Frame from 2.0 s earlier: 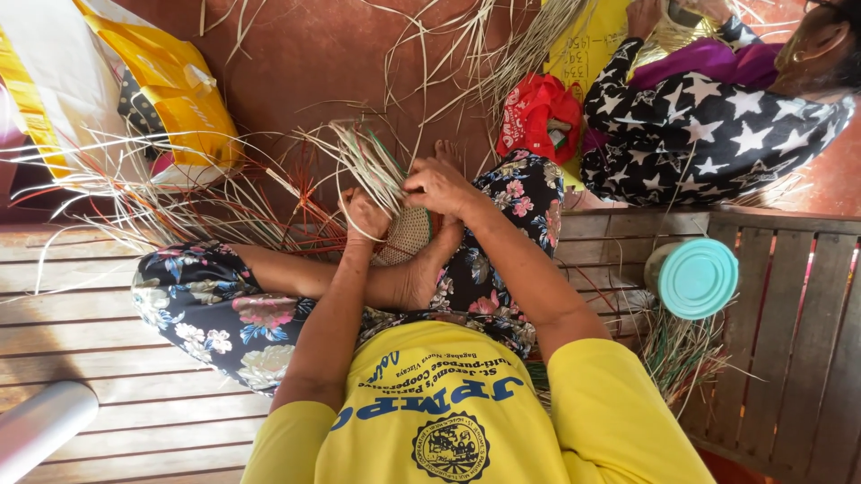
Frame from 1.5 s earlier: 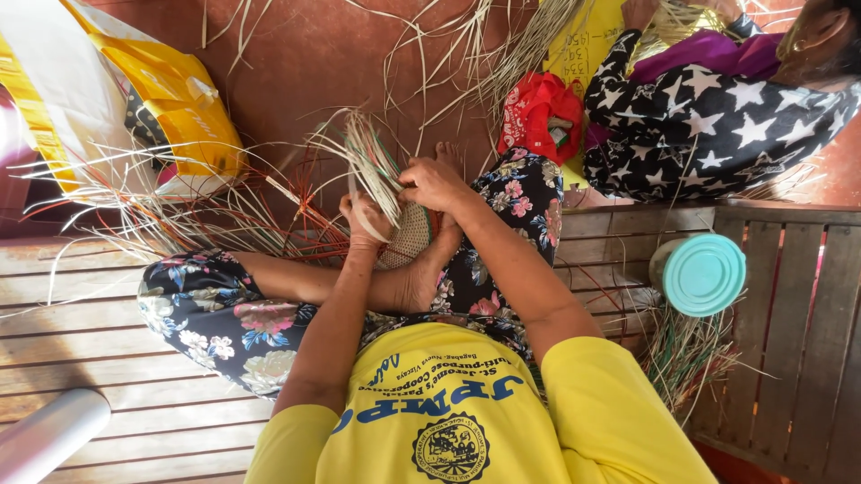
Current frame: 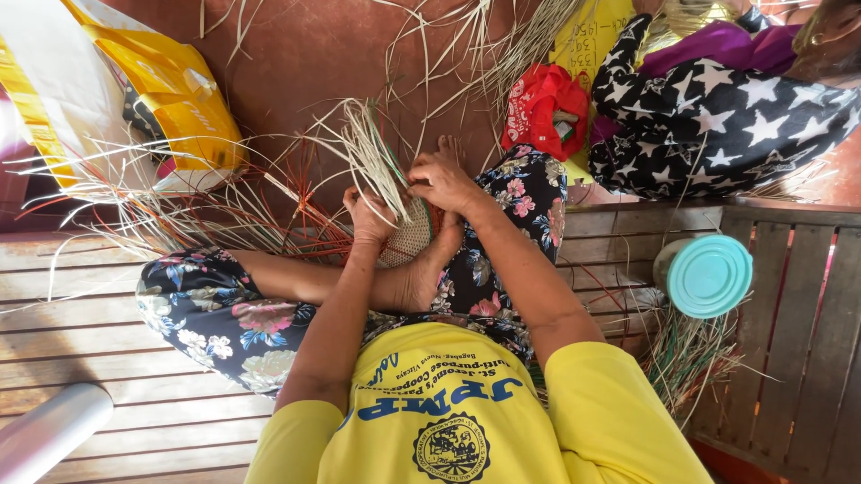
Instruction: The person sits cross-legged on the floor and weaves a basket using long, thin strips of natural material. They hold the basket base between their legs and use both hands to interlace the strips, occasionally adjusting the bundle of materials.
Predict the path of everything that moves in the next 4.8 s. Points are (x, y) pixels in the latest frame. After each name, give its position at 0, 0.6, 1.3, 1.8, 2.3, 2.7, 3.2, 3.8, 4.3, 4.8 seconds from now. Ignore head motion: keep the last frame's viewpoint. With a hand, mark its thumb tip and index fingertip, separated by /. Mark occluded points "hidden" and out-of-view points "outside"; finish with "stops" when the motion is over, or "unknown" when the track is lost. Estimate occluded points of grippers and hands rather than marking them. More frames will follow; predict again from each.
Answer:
left hand: (394, 200)/(392, 205) (395, 194)/(391, 195) (389, 205)/(391, 204) (392, 198)/(389, 203) (394, 196)/(390, 199) (389, 197)/(389, 200) (394, 192)/(388, 198) (391, 189)/(387, 185) (292, 118)/(282, 135) (222, 87)/(167, 96)
right hand: (409, 196)/(415, 187) (405, 188)/(414, 183) (405, 183)/(408, 178) (414, 200)/(419, 192) (404, 186)/(406, 179) (409, 184)/(415, 182) (404, 245)/(395, 188) (338, 201)/(335, 185) (474, 265)/(477, 282) (536, 383)/(532, 388)

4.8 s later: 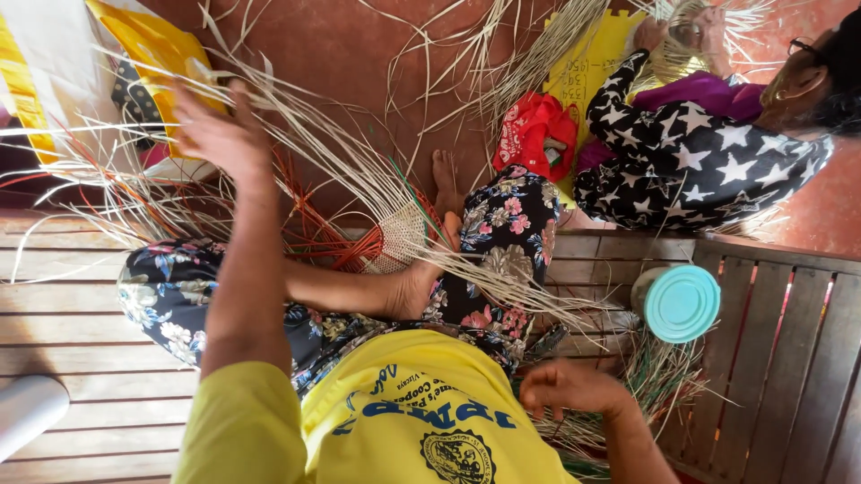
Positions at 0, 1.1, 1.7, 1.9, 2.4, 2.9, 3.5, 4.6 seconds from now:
left hand: (240, 80)/(184, 82) (416, 191)/(416, 175) (403, 184)/(402, 178) (410, 187)/(404, 180) (405, 187)/(400, 186) (383, 177)/(376, 184) (401, 188)/(392, 189) (394, 187)/(389, 190)
right hand: (525, 393)/(519, 399) (412, 149)/(415, 138) (422, 158)/(431, 165) (392, 175)/(416, 159) (362, 195)/(366, 196) (386, 168)/(404, 160) (358, 190)/(353, 180) (368, 167)/(367, 183)

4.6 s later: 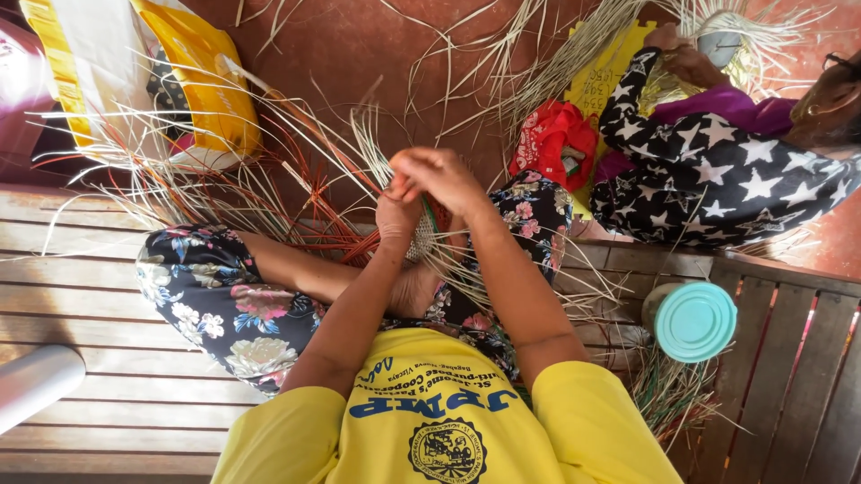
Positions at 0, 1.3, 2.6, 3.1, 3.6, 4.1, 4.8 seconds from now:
partly woven basket with long strips: (421, 234) (414, 225) (408, 218) (402, 208) (395, 220) (398, 218) (401, 227)
left hand: (420, 192)/(416, 194) (410, 200)/(407, 205) (317, 207)/(323, 204) (42, 250)/(37, 251) (119, 240)/(128, 252) (387, 208)/(374, 202) (385, 210)/(381, 202)
right hand: (399, 171)/(397, 186) (297, 272)/(300, 275) (417, 174)/(422, 174) (413, 166)/(420, 169) (430, 212)/(417, 177) (346, 185)/(354, 162) (377, 209)/(393, 204)

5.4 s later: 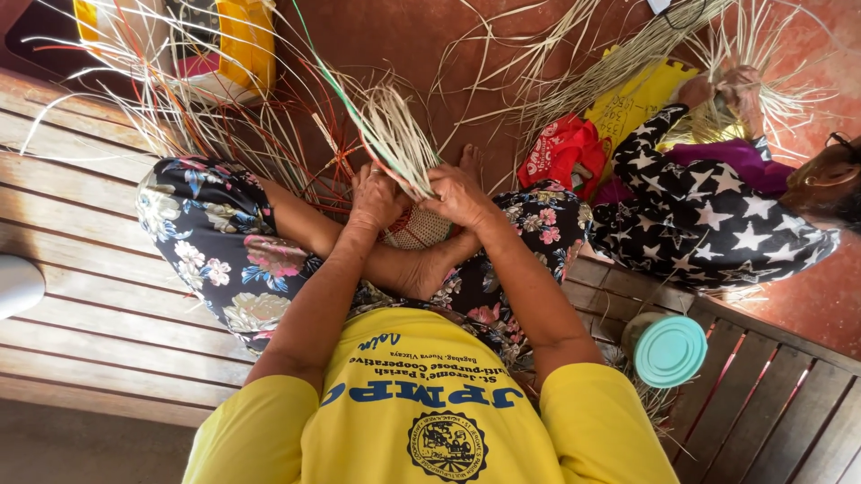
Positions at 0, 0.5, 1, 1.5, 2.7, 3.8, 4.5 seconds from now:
right hand: (416, 208)/(431, 202) (415, 200)/(426, 195) (408, 186)/(426, 187) (416, 196)/(429, 193) (420, 195)/(432, 186) (422, 186)/(440, 183) (434, 200)/(443, 193)

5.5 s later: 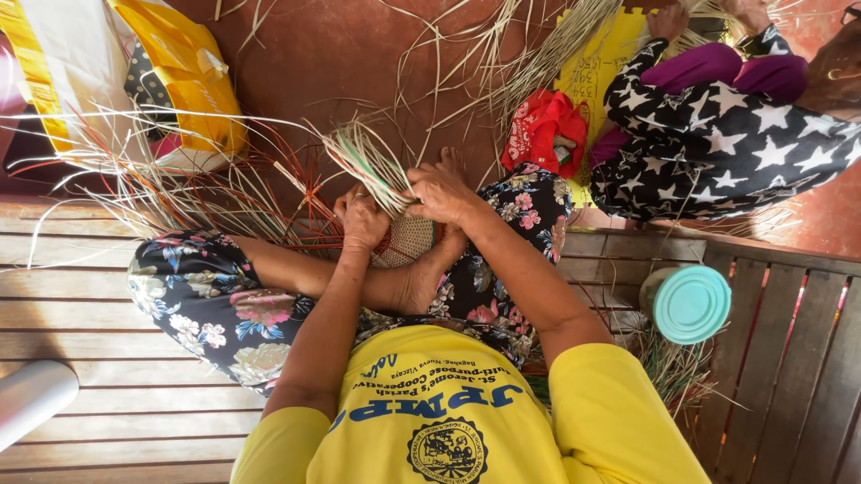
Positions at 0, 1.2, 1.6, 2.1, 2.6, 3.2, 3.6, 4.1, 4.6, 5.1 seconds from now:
right hand: (405, 215)/(416, 206) (408, 215)/(423, 199) (400, 203)/(412, 193) (393, 188)/(406, 182) (398, 193)/(407, 187) (403, 191)/(409, 187) (415, 205)/(418, 197) (410, 200)/(414, 195) (408, 190)/(413, 185) (406, 193)/(415, 185)

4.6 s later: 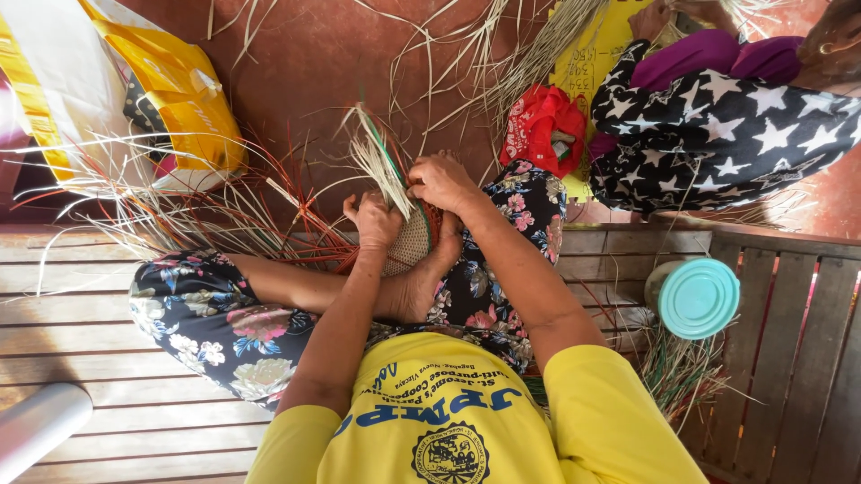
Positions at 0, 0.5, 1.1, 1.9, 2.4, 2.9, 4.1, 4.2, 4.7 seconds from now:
left hand: (398, 203)/(393, 205) (397, 201)/(393, 206) (400, 203)/(395, 209) (397, 207)/(396, 209) (394, 205)/(385, 192) (373, 187)/(368, 187) (327, 141)/(272, 142) (448, 174)/(427, 158) (410, 181)/(419, 170)
right hand: (408, 193)/(413, 187) (405, 196)/(414, 187) (412, 197)/(414, 191) (397, 169)/(397, 175) (363, 231)/(386, 214) (348, 227)/(352, 220) (602, 349)/(582, 342) (573, 325)/(541, 309) (449, 167)/(453, 172)

